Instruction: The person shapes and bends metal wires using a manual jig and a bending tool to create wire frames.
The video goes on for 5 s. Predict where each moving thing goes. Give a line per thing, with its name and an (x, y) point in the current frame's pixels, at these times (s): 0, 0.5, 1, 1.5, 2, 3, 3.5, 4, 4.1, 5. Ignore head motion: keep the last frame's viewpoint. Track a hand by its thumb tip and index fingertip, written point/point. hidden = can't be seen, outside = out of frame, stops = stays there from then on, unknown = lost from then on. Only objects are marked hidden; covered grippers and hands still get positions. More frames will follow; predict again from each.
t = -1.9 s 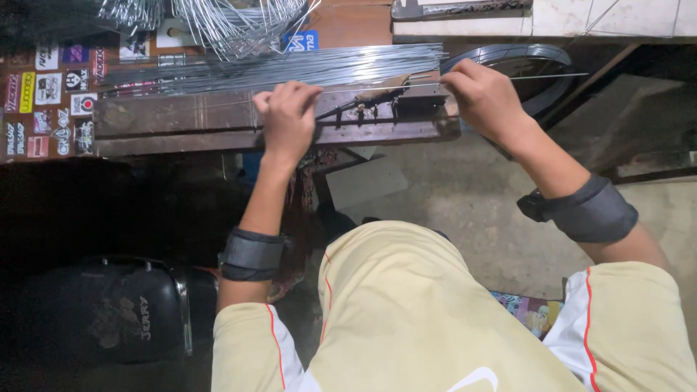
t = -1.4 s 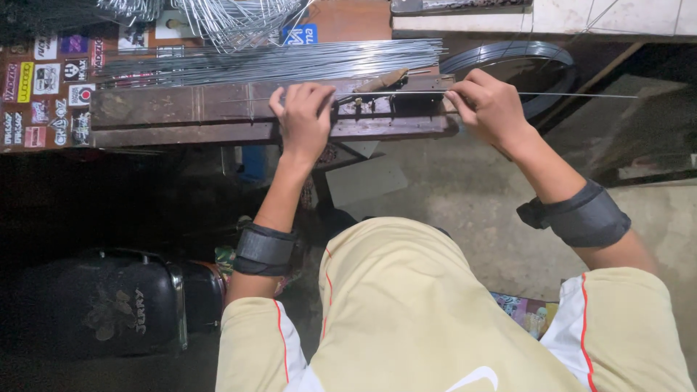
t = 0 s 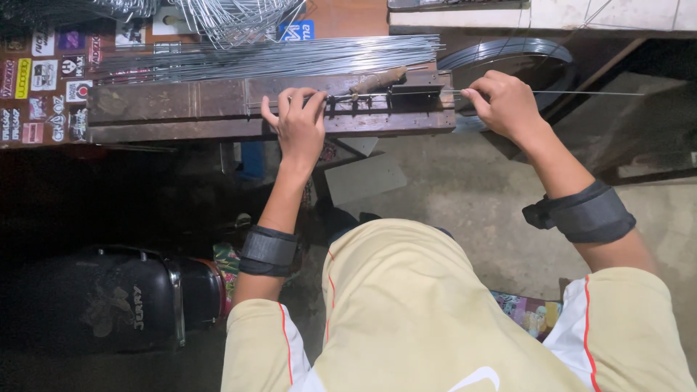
thin steel wire: (446, 91) (445, 92) (436, 96) (432, 95) (432, 95) (440, 95) stops
wooden-handled bending tool: (367, 85) (367, 85) (367, 85) (367, 85) (369, 85) (441, 36) (471, 76) (463, 82) stops
left hand: (323, 107)/(324, 98) (323, 106)/(322, 94) (331, 117)/(325, 94) (333, 118)/(325, 96) (334, 119)/(325, 96) (341, 123)/(328, 99) (351, 131)/(319, 96) (353, 133)/(319, 95) stops
right hand: (465, 92)/(473, 94) (468, 93)/(475, 93) (463, 96)/(470, 92) (456, 85)/(457, 70) (400, 82)/(383, 72) (467, 63)/(449, 37) (466, 88)/(472, 74) (466, 91)/(461, 83) (467, 89)/(461, 81) (459, 89)/(463, 82)

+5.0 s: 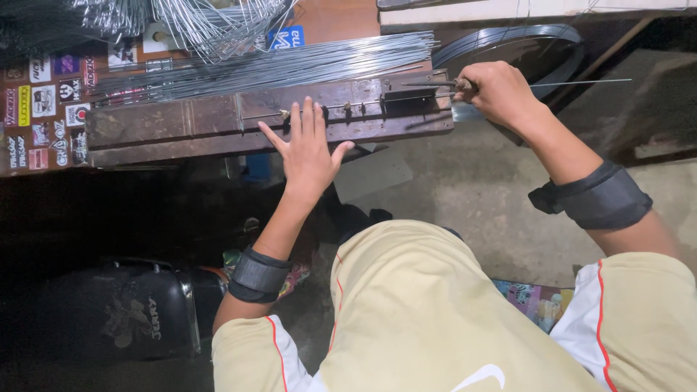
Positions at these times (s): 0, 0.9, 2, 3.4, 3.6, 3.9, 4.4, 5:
wooden-handled bending tool: (463, 84) (461, 91) (478, 48) (458, 45) (460, 47) (461, 51) (463, 53) (472, 61)
right hand: (458, 93)/(462, 86) (464, 92)/(462, 86) (481, 57)/(486, 43) (458, 60)/(460, 46) (461, 60)/(465, 48) (463, 60)/(463, 44) (467, 62)/(469, 48) (473, 68)/(483, 60)

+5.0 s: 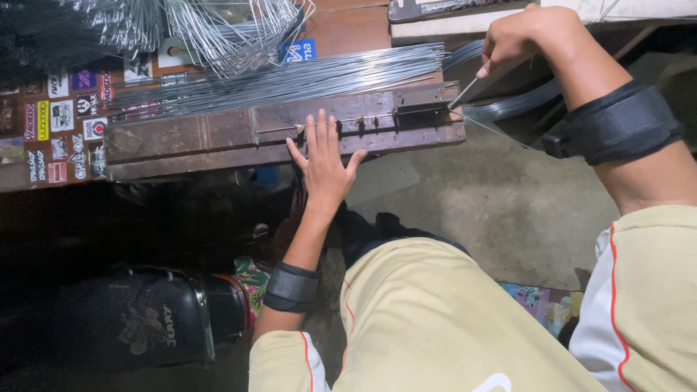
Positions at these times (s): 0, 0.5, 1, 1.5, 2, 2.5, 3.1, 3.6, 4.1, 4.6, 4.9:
wooden-handled bending tool: (482, 72) (485, 76) (490, 84) (489, 80) (489, 80) (492, 87) (493, 84) (493, 92) (492, 95) stops
right hand: (484, 79)/(494, 71) (487, 82)/(495, 69) (490, 91)/(500, 85) (487, 86)/(499, 82) (487, 86)/(498, 87) (488, 89)/(502, 91) (489, 87)/(503, 90) (489, 96)/(500, 96) (486, 99)/(501, 105) (484, 103)/(505, 120) (486, 101)/(504, 114)

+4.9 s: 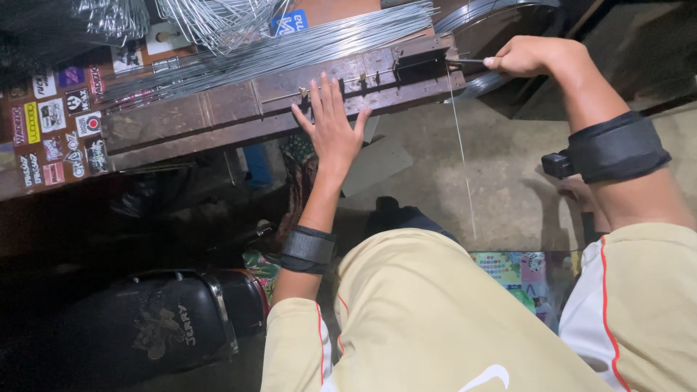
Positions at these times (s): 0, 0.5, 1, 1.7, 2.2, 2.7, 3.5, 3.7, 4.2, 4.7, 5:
thin steel wire: (446, 63) (448, 64) (447, 65) (445, 58) (446, 57) (447, 57) (437, 22) (415, 35) (374, 59) (371, 73) (375, 73)
wooden-handled bending tool: (491, 63) (491, 64) (490, 65) (492, 65) (465, 116) (464, 110) (490, 82) (503, 68) (482, 51) (473, 47) (476, 44)
left hand: (369, 111)/(332, 80) (369, 111)/(333, 80) (369, 110)/(332, 79) (368, 108)/(330, 78) (367, 107)/(328, 76) (355, 102)/(328, 74) (312, 81)/(311, 76) (326, 108)/(328, 95) (373, 161)/(366, 125) (367, 144)/(357, 123) (371, 126)/(362, 105)
right hand: (486, 66)/(504, 77) (485, 66)/(502, 81) (485, 66)/(495, 75) (480, 77)/(491, 78) (453, 123)/(458, 119) (452, 117)/(460, 116) (480, 79)/(480, 81) (497, 65)/(497, 64) (493, 57)/(493, 58) (476, 53)/(477, 50) (473, 51)/(477, 50)

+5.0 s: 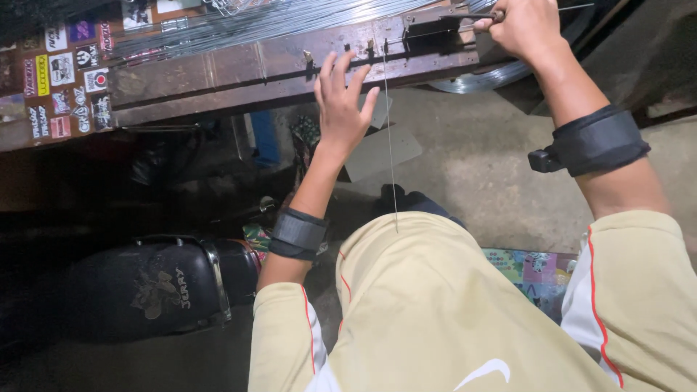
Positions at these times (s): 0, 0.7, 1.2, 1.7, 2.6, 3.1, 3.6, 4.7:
wooden-handled bending tool: (492, 15) (496, 10) (489, 8) outside outside outside outside outside
left hand: (376, 92)/(368, 68) (394, 81)/(379, 40) (385, 77)/(373, 37) (382, 80)/(372, 45) (387, 84)/(373, 45) (391, 85)/(378, 45) stops
right hand: (488, 23)/(492, 22) (484, 23)/(495, 14) (473, 22)/(489, 10) (493, 23)/outside (481, 6)/outside (473, 1)/outside (464, 0)/outside (463, 10)/outside

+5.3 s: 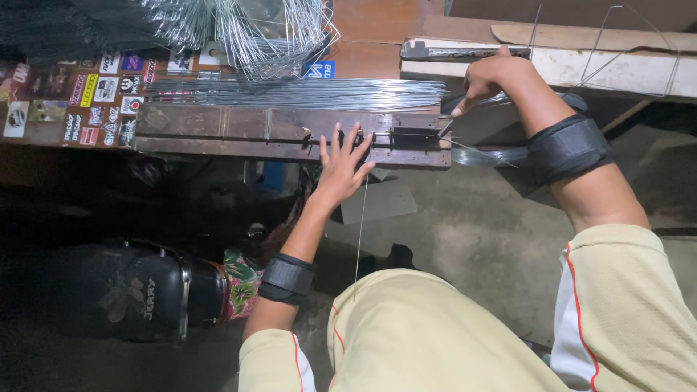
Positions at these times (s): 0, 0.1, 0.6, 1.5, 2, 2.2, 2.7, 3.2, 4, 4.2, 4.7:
wooden-handled bending tool: (461, 107) (460, 106) (464, 112) (467, 116) (468, 120) (469, 121) (471, 125) (473, 131) (474, 138) (474, 140) (468, 144)
right hand: (458, 118)/(478, 96) (458, 119)/(479, 99) (462, 121)/(482, 103) (459, 125)/(487, 114) (458, 125)/(487, 111) (458, 126)/(490, 117) (464, 129)/(495, 134) (465, 134)/(495, 144) (464, 138)/(492, 155) (464, 140)/(489, 156) (461, 143)/(484, 162)

